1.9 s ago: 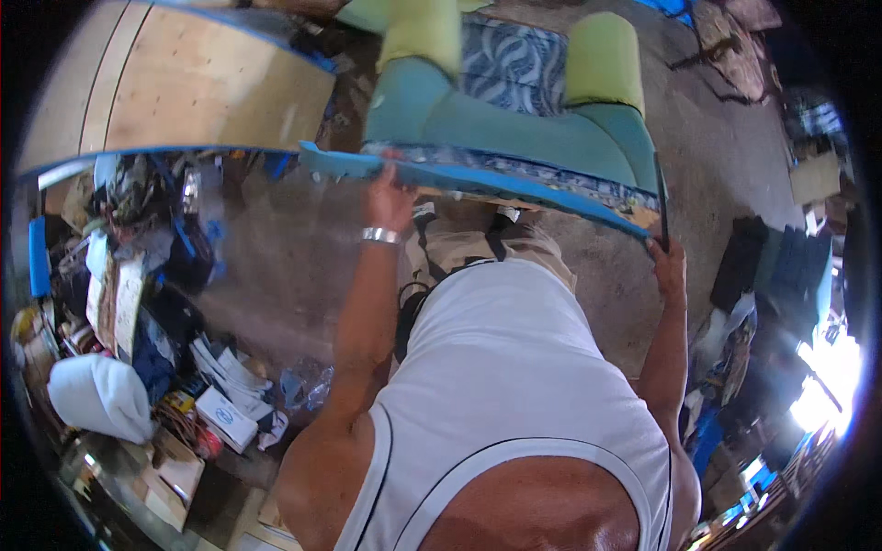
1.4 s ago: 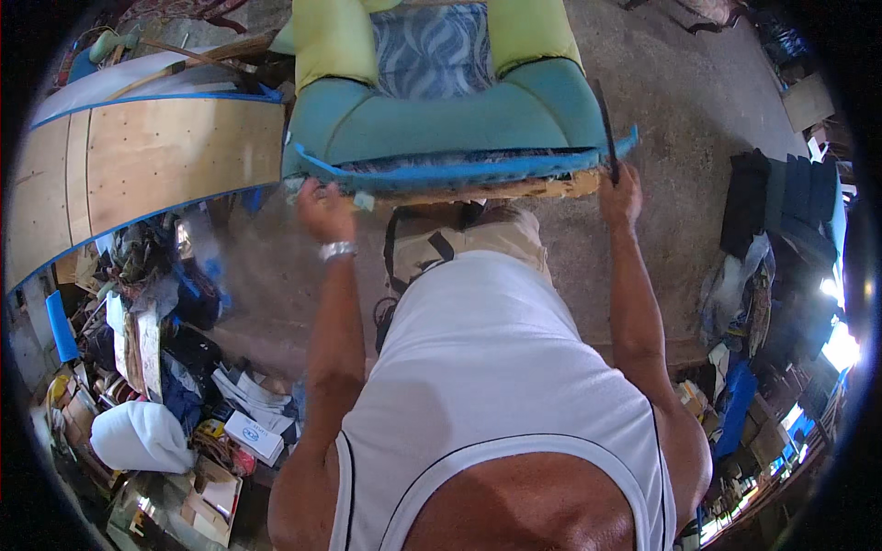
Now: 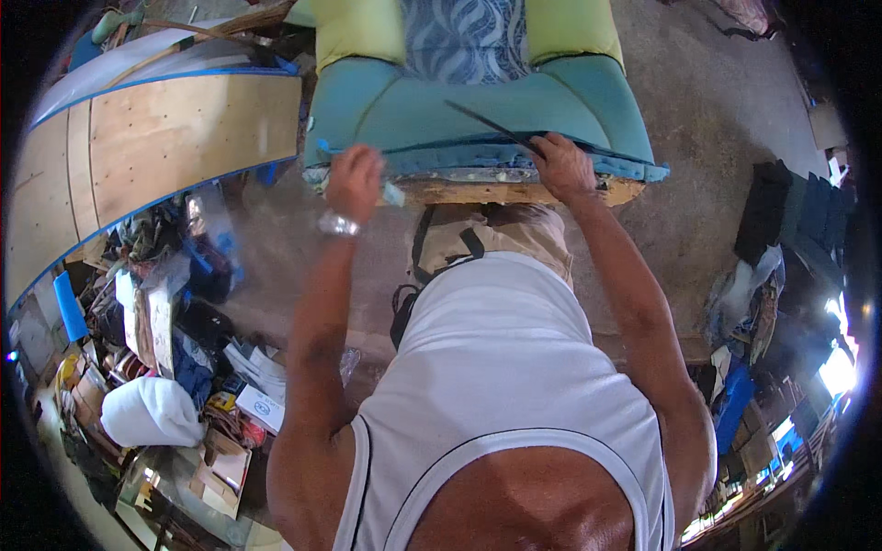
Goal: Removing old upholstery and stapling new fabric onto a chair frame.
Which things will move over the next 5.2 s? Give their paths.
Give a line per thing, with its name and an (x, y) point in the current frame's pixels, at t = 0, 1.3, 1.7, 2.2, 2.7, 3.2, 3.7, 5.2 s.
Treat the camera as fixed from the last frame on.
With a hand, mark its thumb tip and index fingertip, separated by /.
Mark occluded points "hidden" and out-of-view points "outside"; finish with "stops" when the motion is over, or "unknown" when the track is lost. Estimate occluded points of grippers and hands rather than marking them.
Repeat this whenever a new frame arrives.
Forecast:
long-bladed knife: (502, 131) (352, 114) (347, 111) (343, 103) (343, 99) (346, 107) (345, 112) (318, 139)
long blue foam strip: (485, 157) (429, 160) (428, 158) (432, 157) (434, 157) (437, 150) (432, 156) (480, 153)
left hand: (382, 162)/(378, 152) (350, 172)/(346, 151) (349, 174)/(350, 161) (371, 179)/(366, 158) (386, 174)/(370, 149) (346, 177)/(346, 157) (338, 171)/(339, 156) (338, 191)/(339, 174)
right hand: (533, 156)/(536, 144) (390, 118)/(389, 104) (387, 110)/(386, 102) (384, 103)/(385, 95) (387, 103)/(385, 92) (387, 109)/(386, 101) (387, 115)/(386, 106) (345, 137)/(347, 130)

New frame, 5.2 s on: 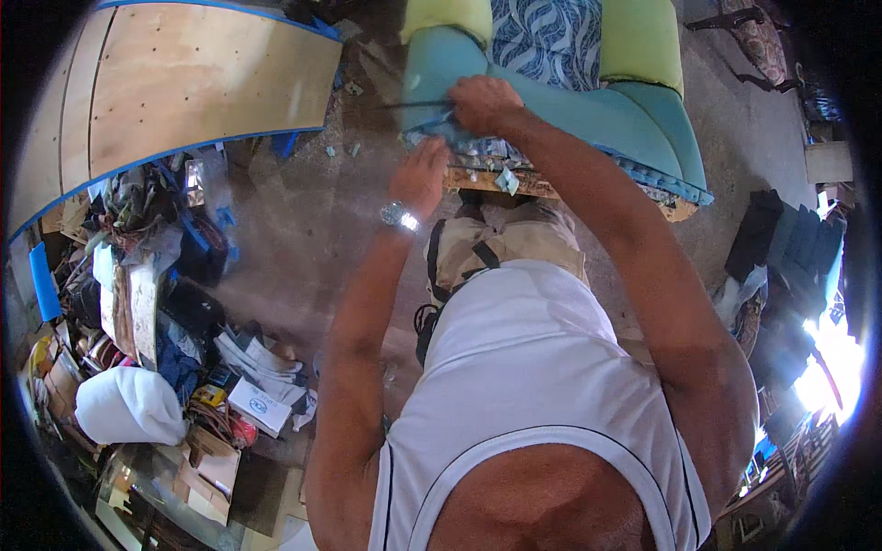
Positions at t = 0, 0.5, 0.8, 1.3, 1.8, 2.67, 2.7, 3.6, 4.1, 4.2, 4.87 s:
long-bladed knife: (425, 103) (424, 102) (415, 103) (419, 104) (672, 164) (717, 191) (718, 190) (712, 170) (713, 161) (712, 162) (680, 140)
long blue foam strip: (606, 160) (608, 161) (611, 162) (608, 161) (606, 162) (672, 185) (673, 185) (674, 180) (661, 180) (656, 178) (647, 176)
left hand: (437, 167)/(443, 148) (445, 158)/(450, 141) (435, 151)/(440, 133) (434, 141)/(440, 129) (483, 161)/(488, 148) (696, 185)/(701, 171) (695, 185)/(700, 172) (695, 160)/(689, 154) (681, 206)/(691, 196) (676, 206)/(687, 192) (671, 211)/(682, 194)
right hand: (462, 108)/(460, 101) (463, 109)/(461, 100) (463, 111)/(461, 101) (467, 114)/(465, 105) (653, 188)/(655, 183) (700, 206)/(698, 203) (700, 207)/(697, 203) (699, 183)/(700, 181) (697, 181)/(698, 182) (699, 182)/(700, 183) (696, 170)/(692, 160)

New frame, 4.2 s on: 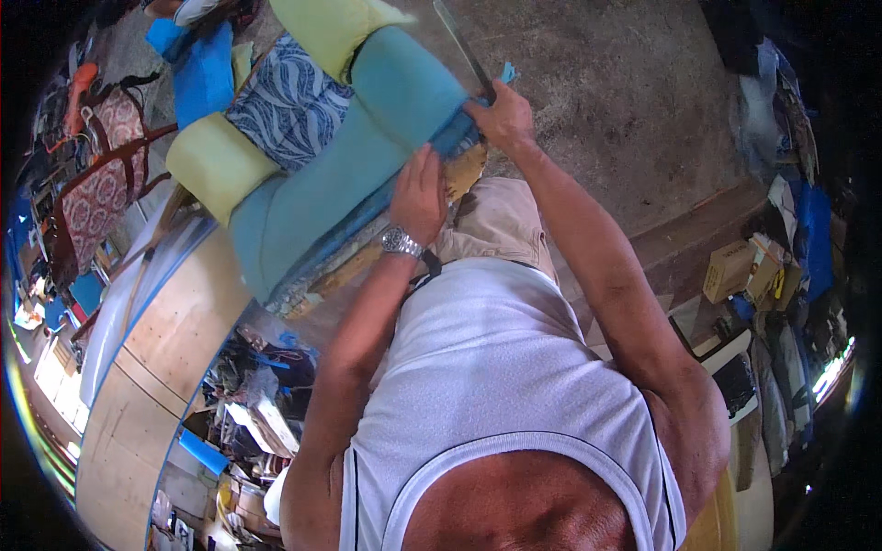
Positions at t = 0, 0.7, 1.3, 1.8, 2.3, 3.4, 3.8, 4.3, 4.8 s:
long-bladed knife: (467, 55) (390, 107) (398, 133) (384, 106) (389, 112) (434, 86) (455, 71) (456, 63) (448, 67)
long blue foam strip: (369, 211) (385, 199) (371, 212) (364, 218) (370, 210) (376, 200) (371, 202) stops
left hand: (442, 182)/(438, 156) (448, 189)/(443, 158) (436, 181)/(431, 156) (413, 192)/(405, 169) (460, 170)/(450, 142) (449, 134)/(446, 123) (439, 121)/(437, 112) (445, 151)/(446, 128) (437, 146)/(440, 127)
right hand: (467, 106)/(484, 93) (442, 104)/(434, 95) (451, 116)/(436, 104) (438, 102)/(431, 93) (445, 106)/(433, 97) (477, 120)/(486, 115) (466, 122)/(479, 128) (468, 122)/(486, 127) (457, 119)/(481, 116)

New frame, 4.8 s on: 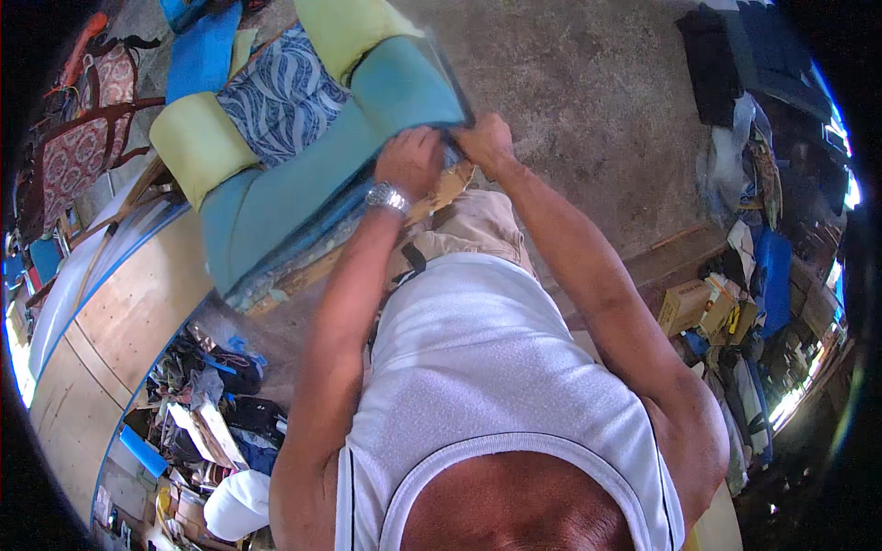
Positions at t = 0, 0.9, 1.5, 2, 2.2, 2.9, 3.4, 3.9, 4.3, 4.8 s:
long-bladed knife: (453, 83) (453, 84) (308, 186) (358, 156) (380, 152) (316, 238) (297, 259) (294, 243) (279, 232) (447, 201)
long blue foam strip: (345, 208) (339, 216) (338, 203) (329, 210) (321, 214) stops
left hand: (432, 154)/(438, 136) (397, 183)/(389, 166) (315, 230)/(310, 221) (308, 245)/(301, 240) (270, 270)/(264, 268) (279, 275)/(269, 263) (270, 289)/(252, 275) (254, 286)/(243, 277) (246, 284)/(243, 275) (301, 230)/(278, 201)
right hand: (453, 132)/(474, 134) (465, 133)/(481, 140) (352, 184)/(346, 166) (384, 187)/(388, 170) (401, 177)/(409, 163) (350, 234)/(331, 222) (329, 255)/(304, 239) (327, 253)/(310, 241) (311, 237)/(301, 224) (439, 242)/(452, 241)

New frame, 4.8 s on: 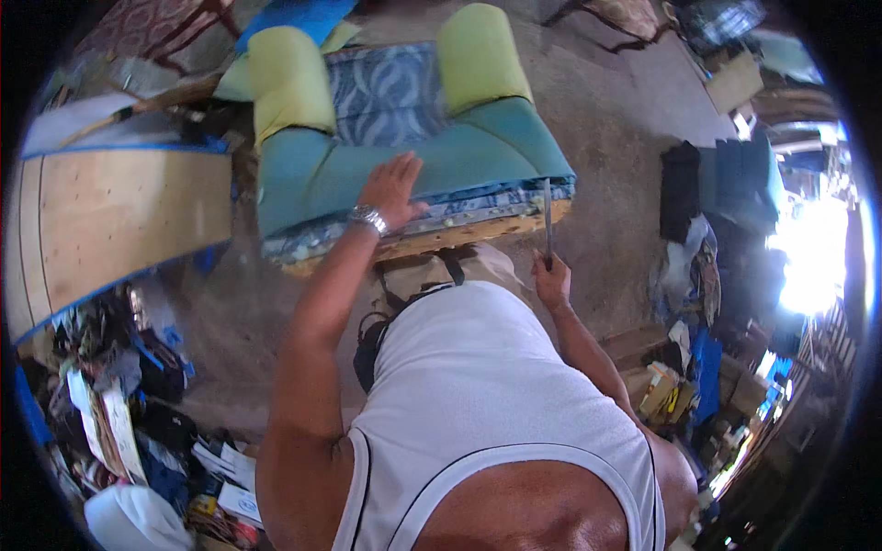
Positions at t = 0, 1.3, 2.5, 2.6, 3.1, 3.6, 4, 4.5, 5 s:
long-bladed knife: (549, 225) (630, 238) (631, 221) (637, 219) (661, 194) (648, 194) (642, 193) (645, 56) outside
left hand: (420, 201)/(415, 162) (261, 288)/(270, 253) (423, 206)/(410, 188) (448, 202)/(433, 186) (562, 183)/(541, 173) (629, 163)/(615, 157) (659, 91)/(648, 81) (579, 82)/(568, 84) (577, 36)/(570, 40)
right hand: (534, 254)/(536, 259) (621, 261)/(622, 273) (629, 248)/(628, 253) (636, 245)/(635, 250) (658, 218)/(659, 226) (649, 205)/(649, 209) (643, 208)/(645, 212) (655, 71)/(649, 68) outside

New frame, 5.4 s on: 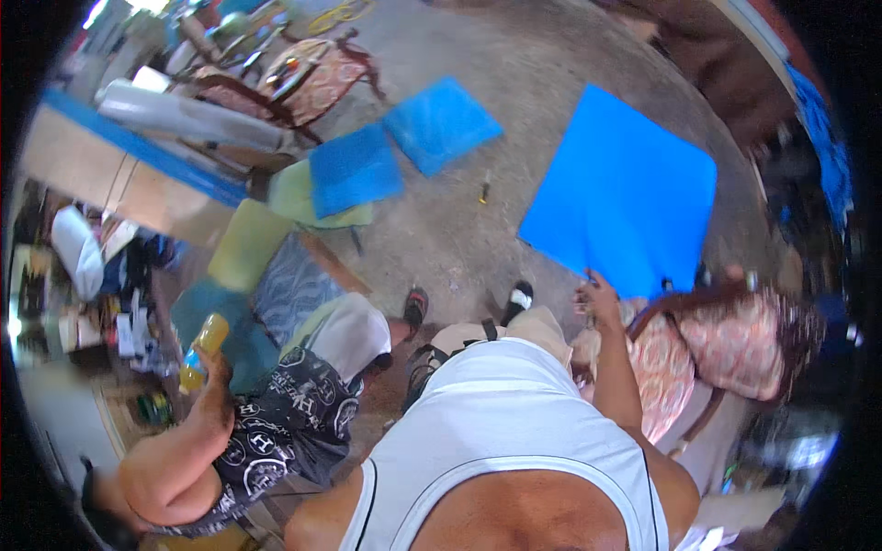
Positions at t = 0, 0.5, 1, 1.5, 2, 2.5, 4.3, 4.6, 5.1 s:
long-bladed knife: (588, 273) (541, 40) (559, 10) outside hidden hidden outside outside hidden
left hand: (392, 368)/(391, 366) (427, 311)/(429, 312) (405, 72)/(399, 82) (442, 57)/(439, 66) (419, 16)/(418, 26) outside/(365, 0) outside outside outside
right hand: (580, 285)/(582, 273) (556, 74)/(553, 90) (615, 165)/(612, 181) (572, 7)/(582, 10) outside/(534, 0) outside outside outside outside

